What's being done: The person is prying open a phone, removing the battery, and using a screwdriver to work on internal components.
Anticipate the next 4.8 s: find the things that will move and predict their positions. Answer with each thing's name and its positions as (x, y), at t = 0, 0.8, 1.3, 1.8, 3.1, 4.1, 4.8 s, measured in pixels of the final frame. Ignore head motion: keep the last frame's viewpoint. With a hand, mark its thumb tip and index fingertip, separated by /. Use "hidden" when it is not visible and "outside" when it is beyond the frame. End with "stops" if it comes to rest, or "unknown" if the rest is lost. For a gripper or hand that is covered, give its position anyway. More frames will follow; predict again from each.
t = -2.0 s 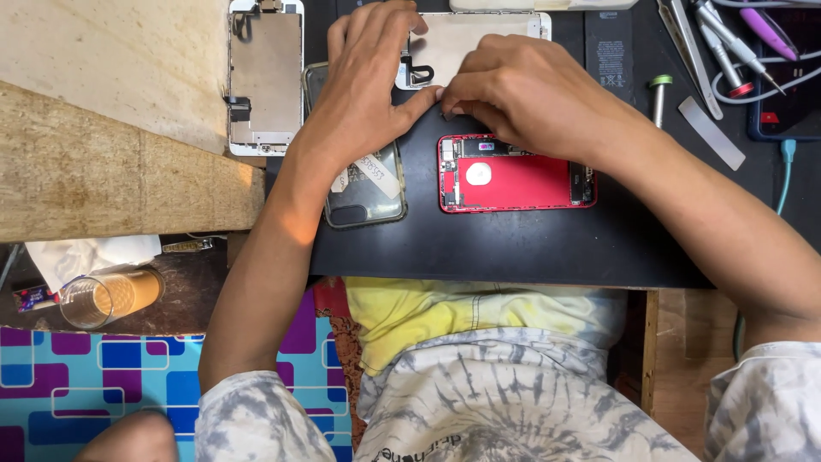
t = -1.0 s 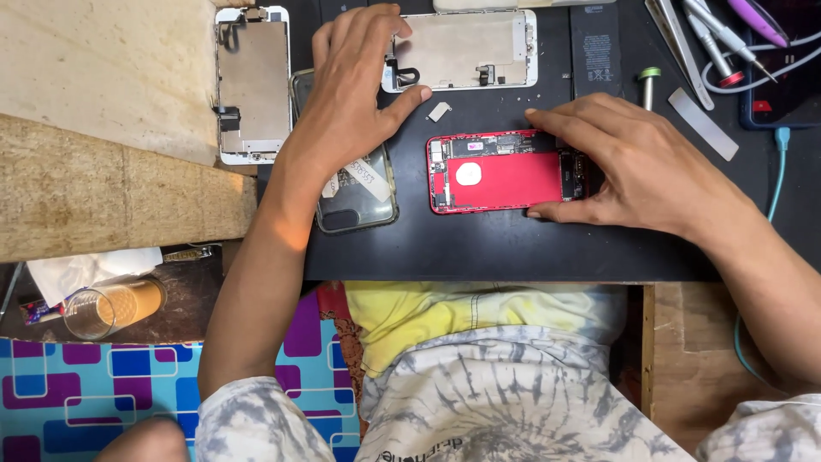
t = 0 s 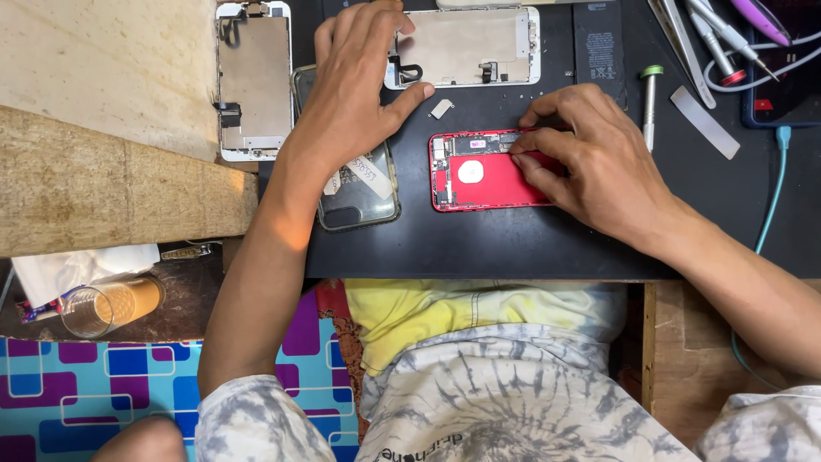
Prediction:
metal tweezers: (684, 49) (684, 49) (684, 49) (684, 49) (625, 164) (592, 128) (586, 126)
right hand: (514, 154)/(520, 147) (513, 149)/(525, 145) (534, 153)/(532, 145) (644, 112)/(645, 96) (593, 174)/(596, 172) (597, 127)/(585, 122) (589, 129)/(582, 115)

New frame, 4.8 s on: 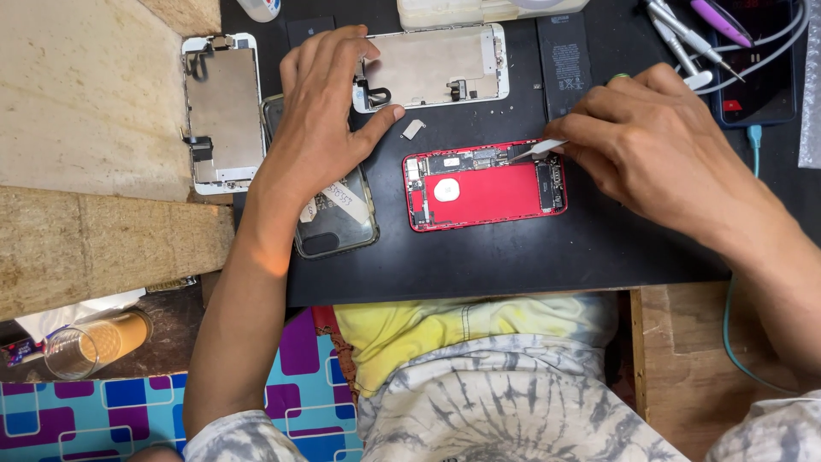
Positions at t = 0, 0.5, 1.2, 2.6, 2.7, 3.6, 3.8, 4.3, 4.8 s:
metal tweezers: (552, 145) (555, 133) (553, 141) (563, 129) (565, 127) (542, 173) (539, 177) (643, 63) (658, 52)
right hand: (559, 144)/(551, 131) (556, 142)/(539, 138) (558, 141)/(547, 131) (562, 136)/(546, 134) (560, 134)/(547, 130) (536, 181)/(520, 169) (531, 180)/(511, 168) (656, 83)/(648, 63) (661, 73)/(669, 58)

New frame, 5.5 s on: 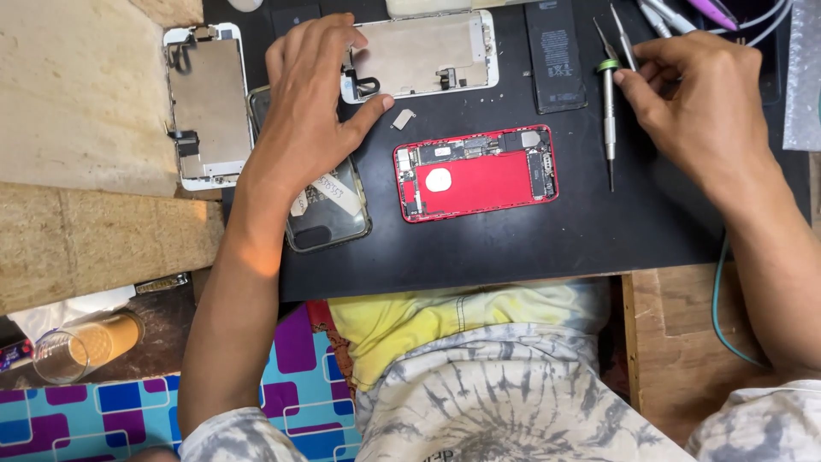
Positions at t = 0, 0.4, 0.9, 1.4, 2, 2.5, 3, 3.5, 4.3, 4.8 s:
metal tweezers: (623, 51) (641, 46) (648, 85) stops
blue-capped screwdriver: hidden outside outside outside outside (617, 8) (442, 180) (434, 180) (426, 191) (428, 190)
right hand: (625, 76)/(634, 56) (632, 74)/(653, 48) (675, 8)/outside (671, 8)/(677, 2) (656, 11)/(677, 5) outside/(620, 14) (443, 200)/(461, 145) (435, 200)/(451, 148) (421, 215)/(436, 161) (432, 206)/(438, 160)

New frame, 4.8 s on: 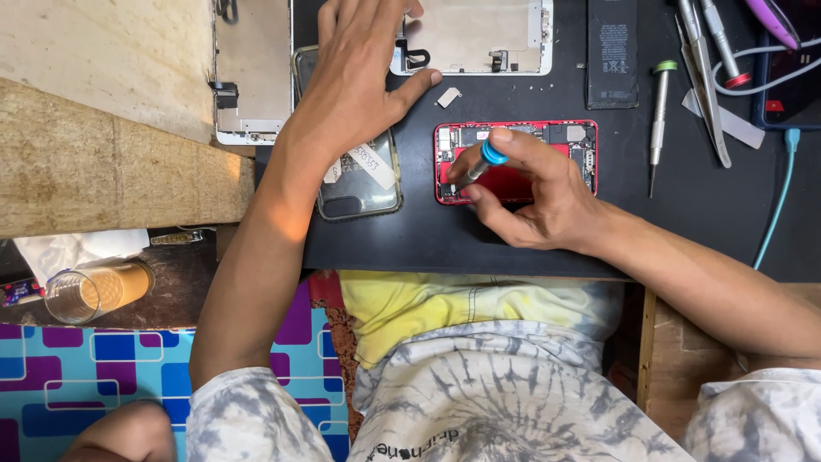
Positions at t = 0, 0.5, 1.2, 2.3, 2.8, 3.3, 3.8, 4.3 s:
blue-capped screwdriver: (477, 168) (485, 161) (460, 104) (471, 125) (472, 202) (432, 136) (454, 96) (736, 9)
left hand: (435, 72)/(418, 26) (434, 73)/(419, 20) (406, 29)/(410, 18) (395, 28)/(412, 19) (397, 25)/(412, 19) (400, 25)/(412, 16) (401, 21)/(412, 18) (407, 21)/(421, 14)
right hand: (474, 187)/(499, 136) (467, 191)/(512, 122) (445, 124)/(457, 101) (491, 123)/(470, 129) (466, 185)/(457, 177) (438, 124)/(431, 118) (447, 97)/(429, 94) (660, 50)/(671, 36)

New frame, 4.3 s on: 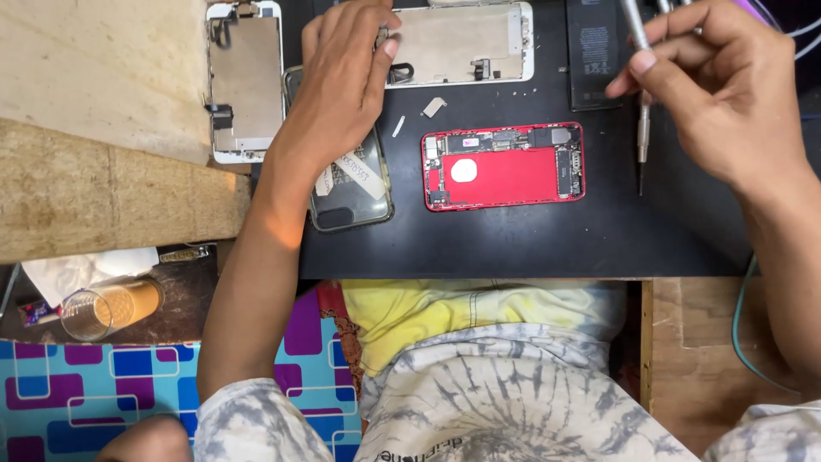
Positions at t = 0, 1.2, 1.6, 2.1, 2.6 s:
blue-capped screwdriver: (636, 28) (675, 70) (666, 69) (667, 81) (667, 81)
right hand: (634, 53)/(643, 39) (663, 111)/(674, 88) (660, 107)/(674, 83) (664, 102)/(678, 81) unknown

